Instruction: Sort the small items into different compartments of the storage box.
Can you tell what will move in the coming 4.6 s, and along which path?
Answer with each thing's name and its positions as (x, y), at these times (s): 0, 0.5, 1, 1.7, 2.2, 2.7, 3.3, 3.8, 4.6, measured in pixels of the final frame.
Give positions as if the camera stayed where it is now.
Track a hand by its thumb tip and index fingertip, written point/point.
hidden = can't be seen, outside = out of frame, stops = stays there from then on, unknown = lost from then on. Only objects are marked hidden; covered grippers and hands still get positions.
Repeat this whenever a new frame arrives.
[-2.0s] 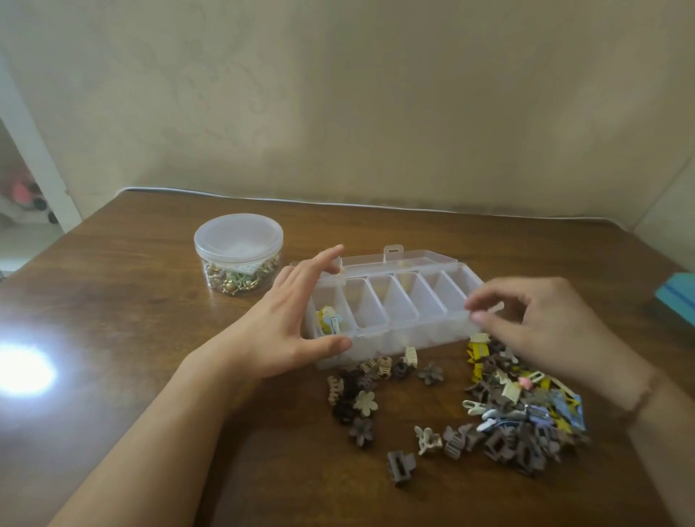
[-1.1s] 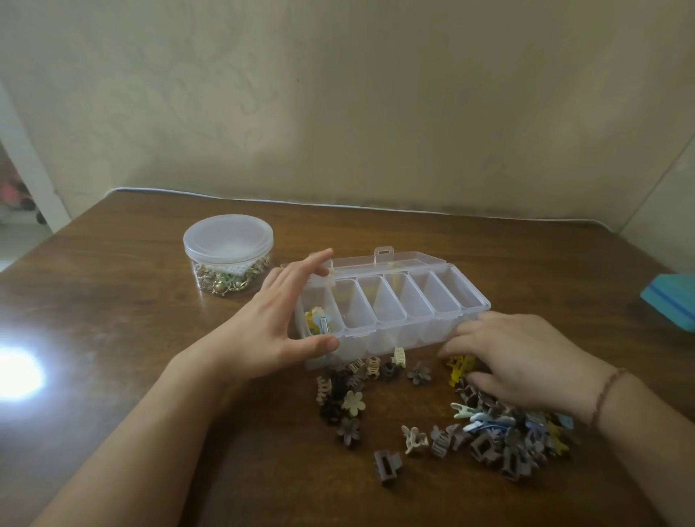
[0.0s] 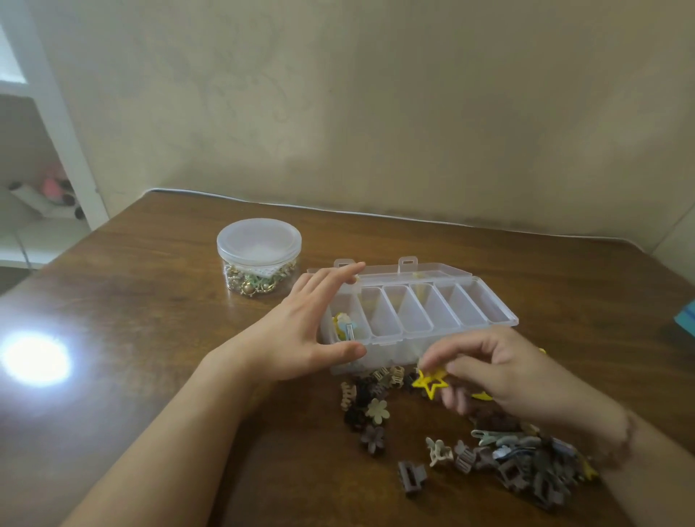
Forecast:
yellow open star hair clip: (430, 382) (337, 325) (347, 324) stops
yellow oval hair clip: (483, 397) (483, 397) (430, 358) (379, 322) (379, 346) stops
white flower hair clip: hidden hidden hidden hidden (533, 365) (533, 365) (533, 365) (533, 365) (509, 382)
left hand: (367, 346)/(364, 263) (364, 348)/(349, 241) (362, 345)/(344, 323) (365, 353)/(353, 303) (369, 343)/(357, 299) (377, 333)/(375, 290) (382, 335)/(376, 295) (381, 334)/(378, 294) (391, 335)/(382, 294)
right hand: (443, 364)/(418, 373) (336, 313)/(326, 311) (442, 379)/(438, 358) (371, 299)/(365, 297) (463, 288)/(454, 274) (533, 390)/(530, 369) (511, 380)/(498, 365) (508, 350)/(500, 350) (498, 391)/(479, 375)

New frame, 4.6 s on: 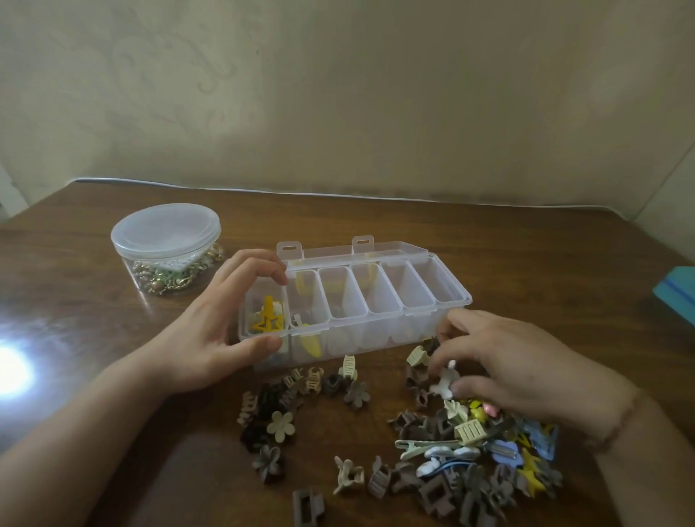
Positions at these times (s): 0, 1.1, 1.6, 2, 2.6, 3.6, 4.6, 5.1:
white flower hair clip: (445, 380) (304, 293) (305, 322) (305, 322) (305, 322) (305, 322) (305, 322) hidden
small cream and yellow hair clip: hidden (495, 356) (495, 356) (492, 353) (289, 287) hidden hidden hidden
blue and white hair clip: (445, 466) (445, 466) (445, 466) (445, 466) (445, 466) (445, 466) (395, 315) (299, 321)
left hand: (289, 334)/(293, 284) (282, 336)/(284, 264) (284, 336)/(295, 277) (283, 337)/(294, 276) (283, 334)/(291, 268) stops
right hand: (433, 391)/(413, 372) (262, 288)/(304, 294) (500, 350)/(508, 355) (492, 355)/(481, 345) (291, 269)/(280, 276) (408, 404)/(399, 401) (387, 323)/(383, 318) (343, 302)/(332, 302)

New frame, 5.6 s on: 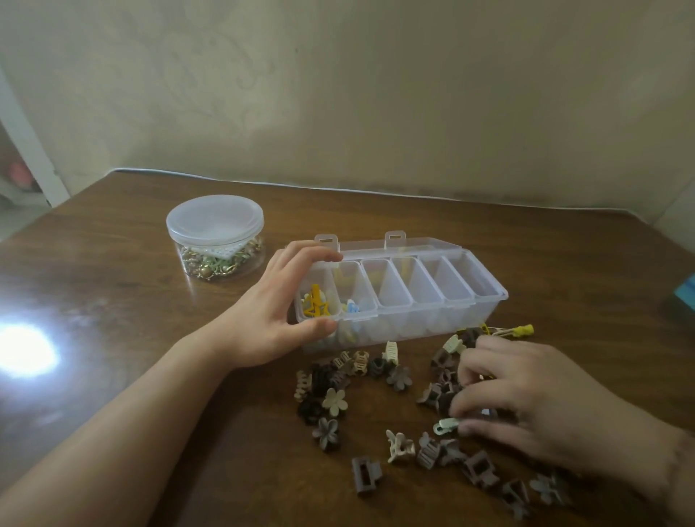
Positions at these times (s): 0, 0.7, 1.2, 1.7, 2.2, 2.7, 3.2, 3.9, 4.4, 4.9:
pale green long hair clip: (448, 425) (352, 299) (352, 299) (352, 299) hidden hidden hidden hidden hidden hidden
pale blue metal-backed hair clip: (495, 418) (495, 418) (490, 422) (444, 379) (352, 300) (352, 300) (352, 300) (352, 300) (352, 300) hidden
cream hair clip with yellow ornament: (513, 331) (513, 331) (513, 331) (513, 331) (513, 331) (513, 331) (513, 331) (513, 331) (511, 331) (456, 243)
left hand: (339, 319)/(343, 258) (337, 320)/(335, 242) stops
right hand: (458, 438)/(460, 428) (355, 274)/(356, 287) (494, 427)/(470, 420) (445, 383)/(439, 381) (371, 260)/(369, 259) (482, 386)/(457, 359) (474, 360)/(451, 340) (389, 246)/(383, 239) (510, 335)/(501, 321) (455, 251)/(464, 249)

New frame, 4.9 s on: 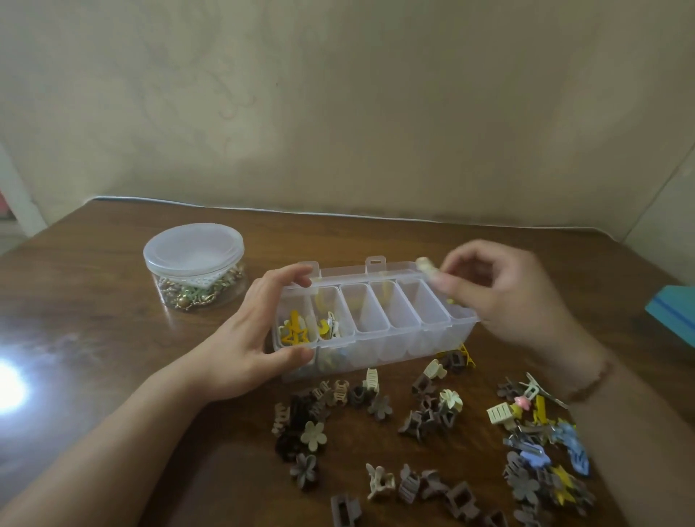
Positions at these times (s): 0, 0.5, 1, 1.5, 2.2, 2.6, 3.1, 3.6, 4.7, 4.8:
cream hair clip with yellow ornament: (429, 269) (322, 320) (322, 320) (322, 320) hidden hidden hidden hidden hidden hidden
small yellow hair clip: (467, 355) (467, 355) (462, 359) (457, 364) (318, 316) (318, 316) (318, 316) hidden hidden hidden
thin yellow hair clip: hidden (435, 356) (435, 356) (435, 356) (435, 356) (435, 356) (419, 304) (327, 319) hidden hidden
long cream hair clip: (544, 392) (544, 392) (544, 392) (544, 392) (544, 392) (544, 392) (544, 392) (544, 392) (383, 304) (389, 307)
left hand: (313, 350)/(315, 270) (313, 350)/(314, 269) (315, 349)/(316, 270) (315, 350)/(316, 270) (313, 350)/(314, 271) (308, 346)/(311, 266) (309, 347)/(314, 268) (314, 349)/(318, 271) (334, 363)/(340, 280) (333, 365)/(337, 280)
right hand: (428, 277)/(437, 275) (432, 291)/(435, 298) (462, 375)/(442, 349) (460, 380)/(462, 379) (395, 292)/(391, 293) (454, 358)/(432, 354) (432, 314)/(429, 304) (503, 312)/(497, 303) (392, 309)/(396, 314) (400, 305)/(403, 312)

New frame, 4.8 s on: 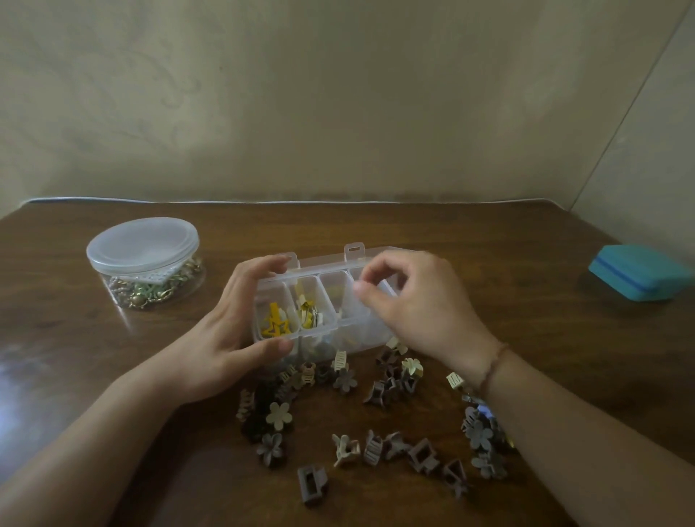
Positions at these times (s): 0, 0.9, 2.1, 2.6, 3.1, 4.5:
long cream hair clip: (346, 284) (402, 307) (402, 307) (402, 307) (402, 307) hidden
small yellow star snap clip: hidden (531, 357) (402, 327) (402, 327) (402, 327) hidden
pink and yellow hair clip: (479, 362) (479, 362) (478, 360) (444, 300) hidden hidden
left hand: (291, 344)/(291, 261) (350, 330)/(356, 242) (352, 329)/(359, 253) stops
right hand: (355, 280)/(358, 287) (536, 362)/(522, 341) (472, 347)/(477, 347) (442, 281)/(444, 284) (421, 275)/(415, 266) (416, 297)/(413, 293)

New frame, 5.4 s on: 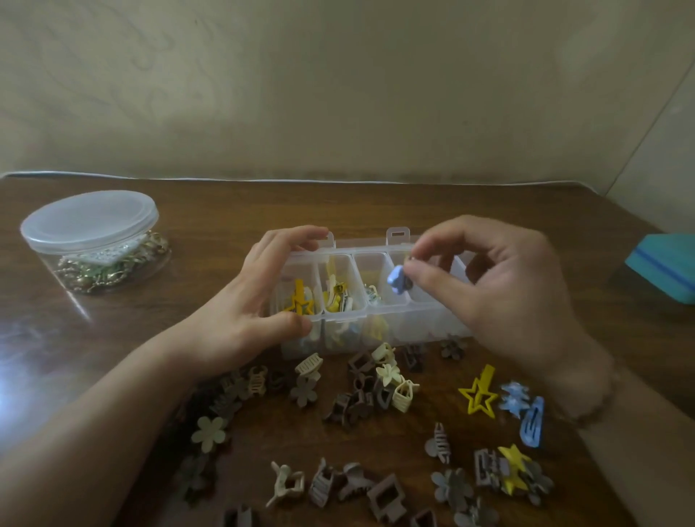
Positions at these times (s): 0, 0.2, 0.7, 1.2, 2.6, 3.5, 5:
yellow open star hair clip: (479, 394) (479, 394) (480, 395) (383, 282) (373, 295) (373, 295) hidden
blue star hair clip: (515, 399) (515, 399) (515, 399) (515, 399) (379, 268) (376, 293) (376, 293)
blue snap hair clip: (532, 422) (532, 422) (532, 422) (532, 422) (532, 422) (545, 439) hidden
right hand: (402, 269)/(404, 263) (398, 266)/(393, 258) (475, 378)/(444, 371) (405, 273)/(390, 260) (373, 277)/(367, 234) (515, 421)/(475, 381) (520, 511)/(450, 434)

